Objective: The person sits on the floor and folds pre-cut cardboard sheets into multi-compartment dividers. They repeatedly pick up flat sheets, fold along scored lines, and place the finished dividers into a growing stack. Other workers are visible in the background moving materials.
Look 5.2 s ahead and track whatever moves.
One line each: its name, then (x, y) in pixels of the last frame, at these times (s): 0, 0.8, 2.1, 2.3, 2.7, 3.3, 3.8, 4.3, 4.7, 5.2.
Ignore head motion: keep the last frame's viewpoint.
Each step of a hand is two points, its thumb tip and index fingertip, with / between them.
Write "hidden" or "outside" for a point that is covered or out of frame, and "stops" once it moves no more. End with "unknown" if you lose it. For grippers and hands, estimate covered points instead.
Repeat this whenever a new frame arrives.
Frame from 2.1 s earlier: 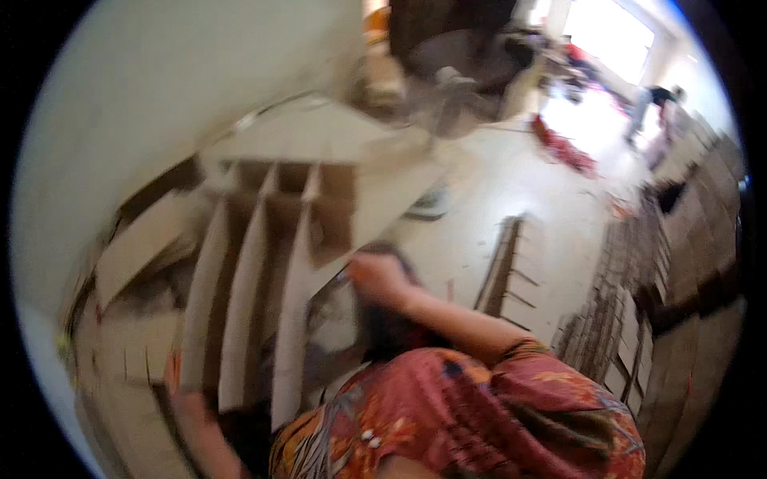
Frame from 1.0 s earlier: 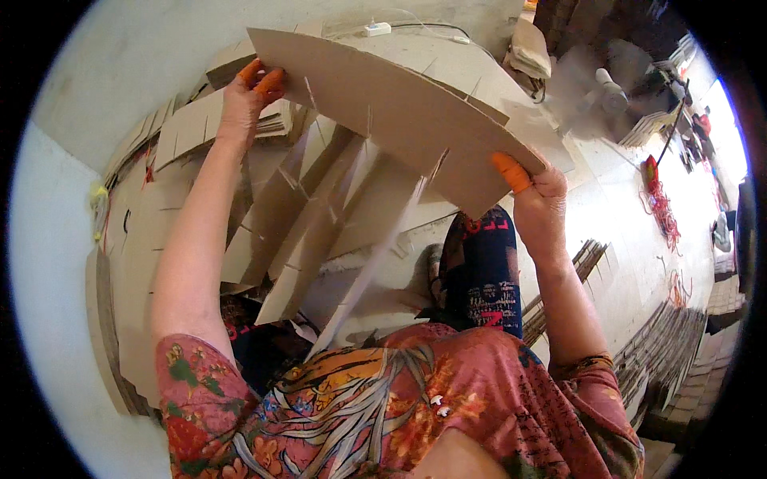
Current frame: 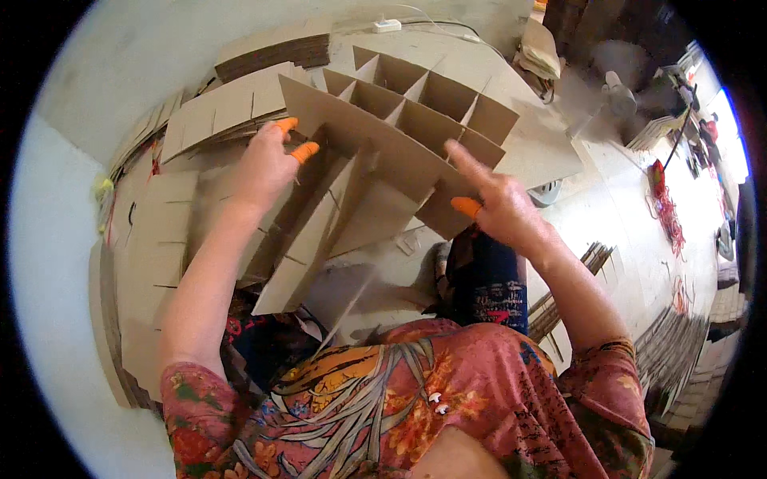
cardboard divider grid: (366, 186) (371, 177) (369, 144) (369, 144) (369, 144) (369, 144) (390, 138) (387, 141) (383, 128) (438, 83)
slotted cardboard strip: (378, 150) (381, 149) (385, 111) (385, 111) (385, 111) (385, 111) (422, 118) (423, 114) (417, 99) hidden
slotted cardboard strip: (228, 108) (228, 108) (231, 92) (349, 98) (373, 118) (359, 148) (362, 157) (371, 158) (374, 138) hidden
slotted cardboard strip: hidden hidden hidden (222, 112) (222, 112) (222, 112) (222, 112) (222, 112) (221, 114) (320, 113)
left hand: (312, 146)/(295, 120) (304, 162)/(311, 124) (248, 92)/(254, 82) (374, 175)/(391, 146) (264, 95)/(253, 81) (265, 133)/(260, 127) (337, 185)/(322, 176) (304, 147)/(301, 134) (263, 119)/(260, 106) (336, 166)/(352, 141)
right hand: (464, 198)/(455, 147) (484, 190)/(451, 149) (427, 117)/(427, 90) (430, 88)/(414, 88) (479, 158)/(475, 142) (457, 182)/(458, 150) (467, 203)/(433, 159) (461, 205)/(427, 168) (460, 173)/(436, 141) (417, 117)/(405, 112)

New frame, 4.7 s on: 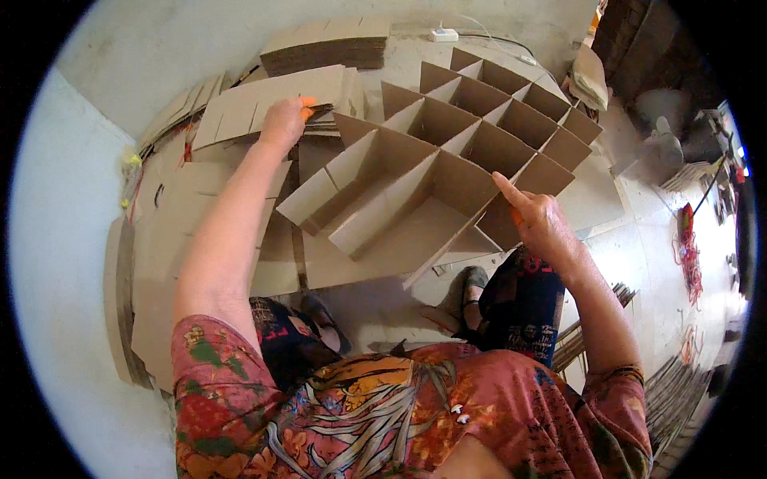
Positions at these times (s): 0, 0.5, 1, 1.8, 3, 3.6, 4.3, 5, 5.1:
cardboard divider grid: (446, 150) (523, 120) (523, 120) (439, 185) (678, 288) (577, 343) (609, 333) stops
slotted cardboard strip: (266, 105) (410, 142) (401, 187) (385, 229) hidden hidden hidden hidden hidden
slotted cardboard strip: hidden (272, 104) (272, 104) (272, 104) (272, 104) (272, 104) (275, 111) (326, 152) (330, 153)
long slotted cardboard strip: hidden hidden hidden hidden hidden hidden (181, 258) (253, 323) (303, 338)
left hand: (311, 117)/(309, 101) (400, 193)/(424, 168) (273, 126)/(272, 112) (266, 187)/(290, 177) (440, 270)/(450, 255) (322, 192)/(318, 172) (331, 144)/(337, 128) (297, 222)/(294, 222) (333, 236)/(331, 232)
right hand: (517, 211)/(499, 174) (497, 154)/(481, 143) (524, 241)/(521, 224) (561, 201)/(587, 171) (678, 312)/(704, 292) (552, 367)/(555, 367) (549, 252)/(549, 230) (453, 237)/(446, 224) (445, 225)/(437, 213)

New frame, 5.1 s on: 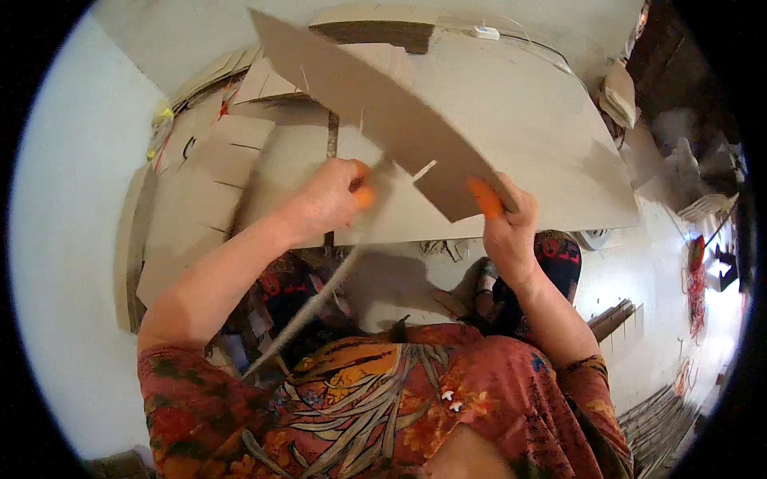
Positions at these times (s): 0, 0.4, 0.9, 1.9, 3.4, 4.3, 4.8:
slotted cardboard strip: (378, 114) (405, 163) (402, 159) (429, 177) (494, 136) hidden hidden
long slotted cardboard strip: (330, 281) (375, 267) (348, 291) (406, 296) (430, 263) hidden hidden
long slotted cardboard strip: (204, 192) (204, 192) (197, 207) (351, 261) (417, 220) hidden hidden
long slotted cardboard strip: hidden hidden hidden (230, 193) (378, 203) hidden hidden
cardboard divider grid: hidden hidden hidden hidden (440, 198) (453, 190) (453, 190)
slotted cardboard strip: (270, 78) (270, 78) (270, 78) (270, 78) (319, 69) (516, 86) (548, 107)
left hand: (369, 192)/(367, 189) (367, 179)/(354, 156) (243, 164)/(239, 164) (401, 175)/(395, 174) (348, 114)/(331, 80) (462, 147)/(468, 115) (359, 179)/(360, 169)
right hand: (477, 189)/(470, 177) (468, 216)/(471, 196) (443, 175)/(443, 171) (487, 202)/(481, 199) (523, 146)/(512, 122) (566, 145)/(564, 119) (604, 189)/(601, 178)

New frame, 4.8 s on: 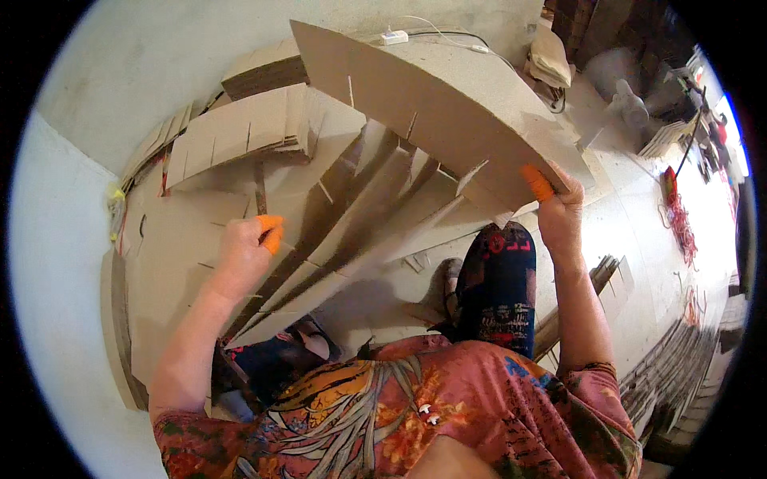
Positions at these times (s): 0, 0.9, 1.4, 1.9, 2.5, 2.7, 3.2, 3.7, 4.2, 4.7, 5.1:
cardboard divider grid: (366, 216) (366, 216) (366, 216) (366, 216) (391, 207) (403, 212) (404, 219) (391, 215) (381, 205) (367, 190) (353, 214)
slotted cardboard strip: (425, 114) (435, 110) (417, 140) (419, 164) (418, 161) (421, 159) (432, 163) (428, 163) (415, 160) (403, 131) hidden
slotted cardboard strip: (234, 129) (234, 129) (234, 129) (234, 129) (234, 129) (234, 129) (234, 129) (234, 129) (234, 129) (215, 139) (274, 117)
left hand: (279, 233)/(279, 222) (272, 229)/(274, 220) (264, 229)/(265, 221) (260, 231)/(260, 225) (427, 227)/(417, 214) (410, 197)/(395, 182) (383, 186)/(373, 182) (363, 152)/(339, 144) (347, 147)/(320, 159) (258, 137)/(251, 129) (296, 139)/(306, 114)
right hand: (526, 172)/(522, 161) (537, 172)/(534, 165) (513, 197)/(511, 190) (509, 208)/(505, 200) (488, 198)/(485, 187) (492, 213)/(490, 204) (499, 224)/(496, 214) (498, 219)/(512, 176) (500, 204)/(471, 169) (479, 156)/(464, 126) (422, 117)/(406, 118)

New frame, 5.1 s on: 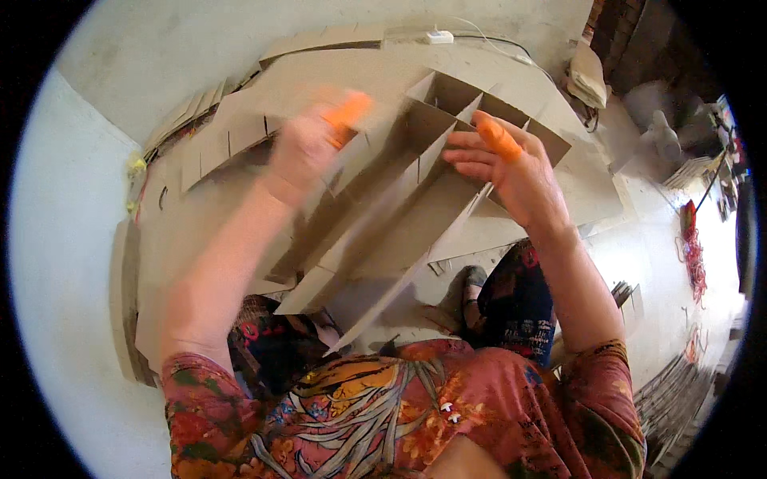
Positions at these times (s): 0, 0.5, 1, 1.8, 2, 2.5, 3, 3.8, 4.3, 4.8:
cardboard divider grid: (407, 198) (407, 198) (407, 198) (431, 207) (440, 197) (413, 183) (427, 169) (388, 209) (388, 209) (443, 173)
slotted cardboard strip: (330, 102) (444, 134) (435, 148) (441, 165) (439, 159) (437, 161) (456, 150) hidden hidden hidden
slotted cardboard strip: (222, 144) (222, 144) (222, 144) (222, 144) (222, 144) (232, 131) (230, 137) (390, 180) (433, 179) (421, 197)
left hand: (346, 127)/(360, 103) (338, 98)/(334, 93) (329, 120)/(330, 121) (400, 198)/(390, 188) (408, 192)/(396, 180) (295, 139)/(276, 122) (273, 121)/(265, 122) (317, 85)/(309, 72) (347, 122)/(342, 120) (315, 145)/(303, 135)
right hand: (483, 126)/(463, 124) (539, 193)/(536, 182) (523, 195)/(516, 184) (528, 223)/(510, 173) (527, 226)/(502, 177) (517, 214)/(494, 174) (516, 204)/(503, 166) (538, 212)/(534, 195) (506, 241)/(502, 231) (502, 241)/(486, 211)

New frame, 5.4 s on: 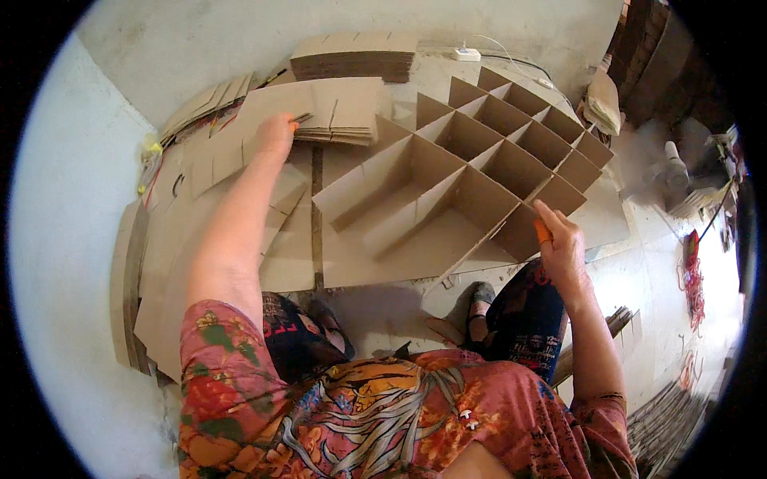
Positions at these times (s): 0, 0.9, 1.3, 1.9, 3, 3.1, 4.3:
cardboard divider grid: (467, 174) (484, 152) (484, 152) (469, 176) (507, 174) (505, 174) (588, 383)
slotted cardboard strip: (252, 129) (483, 342) (439, 263) (401, 287) hidden hidden hidden
left hand: (297, 123)/(291, 117) (319, 125)/(320, 114) (317, 137)/(320, 135) (346, 187)/(339, 172) (439, 253)/(447, 234) (454, 263)/(461, 246) (379, 323)/(380, 316)
right hand: (540, 223)/(537, 201) (545, 246)/(542, 233) (519, 230)/(518, 222) (508, 257)/(514, 204) (483, 233)/(511, 208) (483, 237)/(507, 213) (566, 387)/(571, 384)

